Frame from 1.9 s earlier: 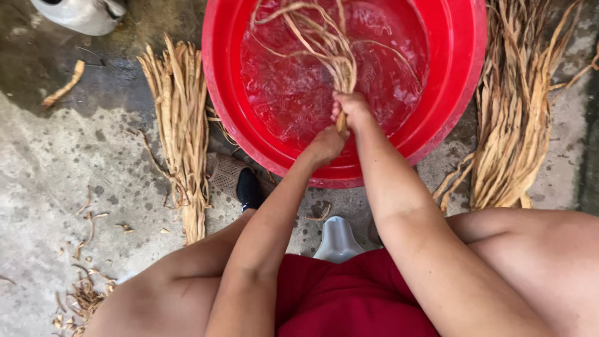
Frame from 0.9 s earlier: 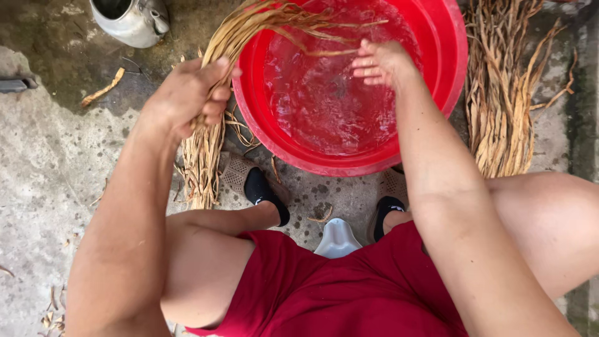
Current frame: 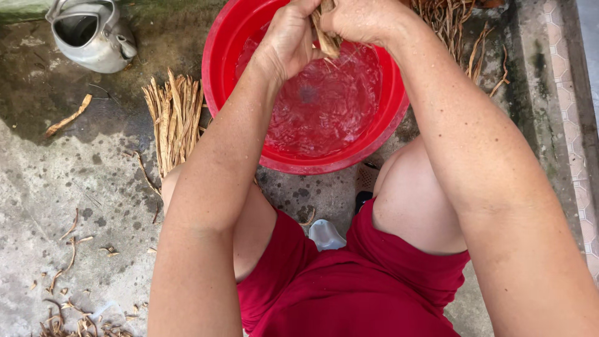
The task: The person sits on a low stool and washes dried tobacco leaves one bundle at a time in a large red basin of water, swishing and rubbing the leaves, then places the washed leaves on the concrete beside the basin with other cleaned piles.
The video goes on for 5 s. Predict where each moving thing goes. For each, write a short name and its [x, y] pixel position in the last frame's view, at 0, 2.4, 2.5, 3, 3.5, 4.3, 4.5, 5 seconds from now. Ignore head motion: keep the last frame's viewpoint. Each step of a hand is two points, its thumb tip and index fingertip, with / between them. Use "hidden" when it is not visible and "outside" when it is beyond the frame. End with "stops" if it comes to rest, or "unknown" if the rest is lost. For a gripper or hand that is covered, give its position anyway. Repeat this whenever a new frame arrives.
bundle of dried tobacco leaves: [326, 28] [464, 128] [465, 132] [461, 136] hidden hidden hidden hidden
left hand: outside/[339, 0] [395, 69]/[391, 42] [372, 59]/[368, 38] [321, 28]/[313, 30] unknown
right hand: [320, 26]/[319, 23] [463, 179]/[477, 157] [459, 181]/[479, 161] [441, 192]/[481, 183] [475, 172]/[477, 163] [482, 188]/[490, 193] [493, 152]/[496, 153] [479, 113]/[474, 114]

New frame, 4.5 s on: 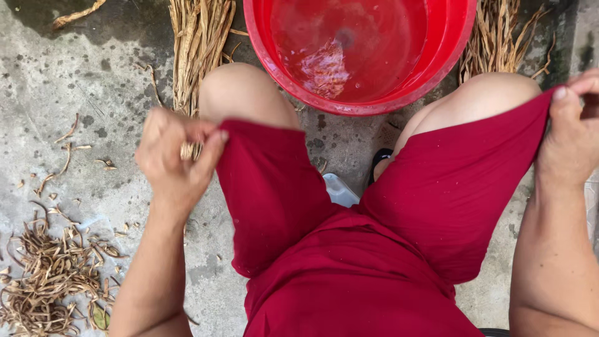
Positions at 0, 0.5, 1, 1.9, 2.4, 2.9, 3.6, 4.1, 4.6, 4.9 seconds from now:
bundle of dried tobacco leaves: hidden hidden hidden [189, 68] [192, 78] [183, 63] outside outside outside [335, 10]
left hand: [218, 129]/[205, 139] [113, 89]/[114, 83] [170, 95]/[163, 93] [177, 104]/[170, 106] [212, 121]/[190, 108] [181, 92]/[174, 90] [140, 10]/outside unknown
right hand: [555, 102]/[557, 104] [539, 71]/[533, 72] [470, 1]/outside [446, 39]/[436, 22] [431, 26]/[421, 10] [436, 24]/[429, 8] [430, 17]/outside outside [452, 3]/outside [389, 10]/[402, 2]

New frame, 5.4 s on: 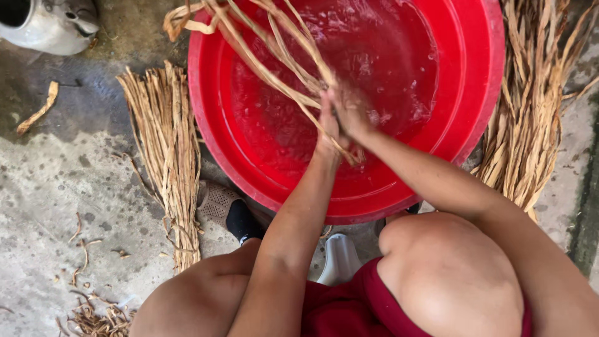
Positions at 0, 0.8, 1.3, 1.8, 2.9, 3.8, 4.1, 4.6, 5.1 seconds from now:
bundle of dried tobacco leaves: [295, 66] [309, 72] [322, 63] [323, 76] [314, 72] [297, 65] [312, 61] [314, 58] [349, 49]
left hand: [323, 93]/[346, 85] [325, 101]/[334, 99] [325, 98]/[336, 96] [333, 106]/[324, 85] [333, 102]/[334, 98] [319, 106]/[342, 94] [316, 86]/[345, 85] [358, 110]/[354, 114] [324, 81]/[345, 89]
right hand: [328, 94]/[326, 105] [344, 74]/[344, 63] [335, 89]/[331, 91] [372, 80]/[371, 80] [351, 110]/[345, 91] [332, 97]/[333, 73] [334, 85]/[332, 80] [360, 59]/[362, 59] [341, 68]/[342, 62]

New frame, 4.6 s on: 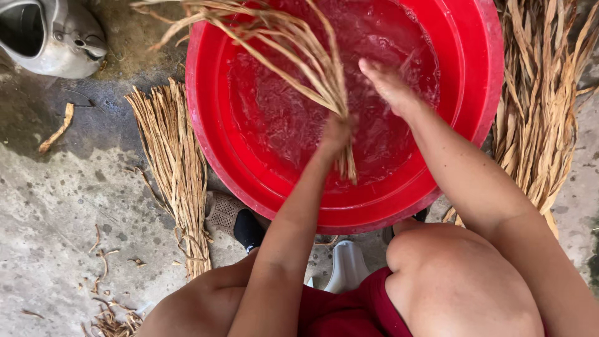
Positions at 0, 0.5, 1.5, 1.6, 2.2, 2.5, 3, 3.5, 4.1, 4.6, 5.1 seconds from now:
bundle of dried tobacco leaves: [314, 66] [346, 56] [324, 94] [321, 91] [326, 99] [326, 100] [372, 126] [359, 135] [367, 138] [360, 146] [344, 132]
left hand: [360, 116]/[356, 119] [321, 90]/[345, 95] [320, 99]/[338, 102] [274, 105]/[308, 93] [308, 89]/[333, 93] [324, 97]/[340, 98] [367, 114]/[368, 116] [335, 93]/[351, 89] [340, 89]/[360, 88] [336, 96]/[353, 95] [339, 69]/[338, 66]
right hand: [357, 65]/[360, 65] [338, 76]/[339, 70] [376, 46]/[373, 65] [355, 67]/[347, 80] [326, 98]/[318, 91] [332, 99]/[334, 108] [352, 77]/[358, 78] [330, 72]/[343, 40] [357, 52]/[372, 27] [345, 83]/[345, 83] [359, 44]/[349, 41]

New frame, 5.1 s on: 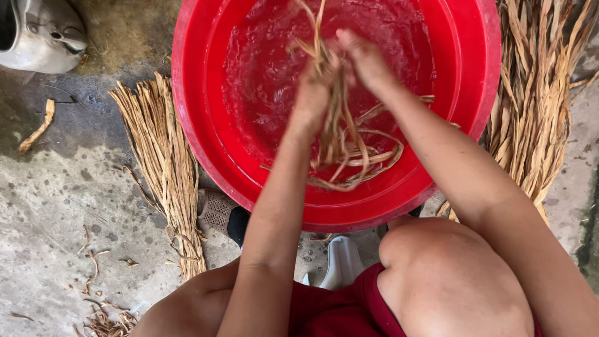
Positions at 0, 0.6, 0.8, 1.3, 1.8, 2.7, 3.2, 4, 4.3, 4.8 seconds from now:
bundle of dried tobacco leaves: [337, 126] [304, 109] [322, 97] [319, 58] [323, 75] [336, 75] [337, 80] [336, 86] [334, 88] [340, 85]
left hand: [331, 62]/[330, 58] [279, 95]/[302, 76] [312, 83]/[339, 75] [311, 19]/[314, 2] [324, 99]/[321, 94] [334, 122]/[328, 129] [335, 131]/[333, 131] [343, 152]/[338, 147] [345, 146]/[341, 142] [344, 127]/[341, 129]
right hand: [352, 36]/[341, 33] [290, 118]/[299, 78] [323, 70]/[329, 48] [310, 102]/[316, 54] [338, 92]/[351, 72] [372, 110]/[390, 108] [385, 123]/[388, 112] [373, 108]/[382, 103] [361, 97]/[371, 92] [358, 148]/[369, 146]

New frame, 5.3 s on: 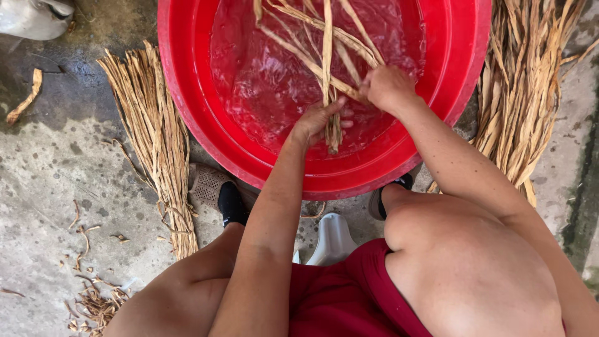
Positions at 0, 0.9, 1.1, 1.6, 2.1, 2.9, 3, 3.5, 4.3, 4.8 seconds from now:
bundle of dried tobacco leaves: [328, 49] [326, 62] [317, 61] [325, 70] [321, 62] [345, 12] [325, 17] [332, 92] outside [316, 94]
left hand: [343, 101]/[345, 103] [351, 116]/[354, 120] [344, 104]/[351, 102] [360, 118]/[362, 132] [337, 87]/[351, 98] [336, 88]/[333, 92] [340, 87]/[326, 87] [252, 50]/[257, 50] [315, 80]/[316, 85] [287, 52]/[289, 46]
right hand: [360, 90]/[364, 94] [368, 113]/[376, 114] [360, 107]/[367, 105] [367, 131]/[372, 132] [352, 119]/[361, 112] [366, 81]/[371, 72] [349, 105]/[351, 108] [440, 134]/[446, 133] [361, 81]/[360, 70] [405, 135]/[401, 136]

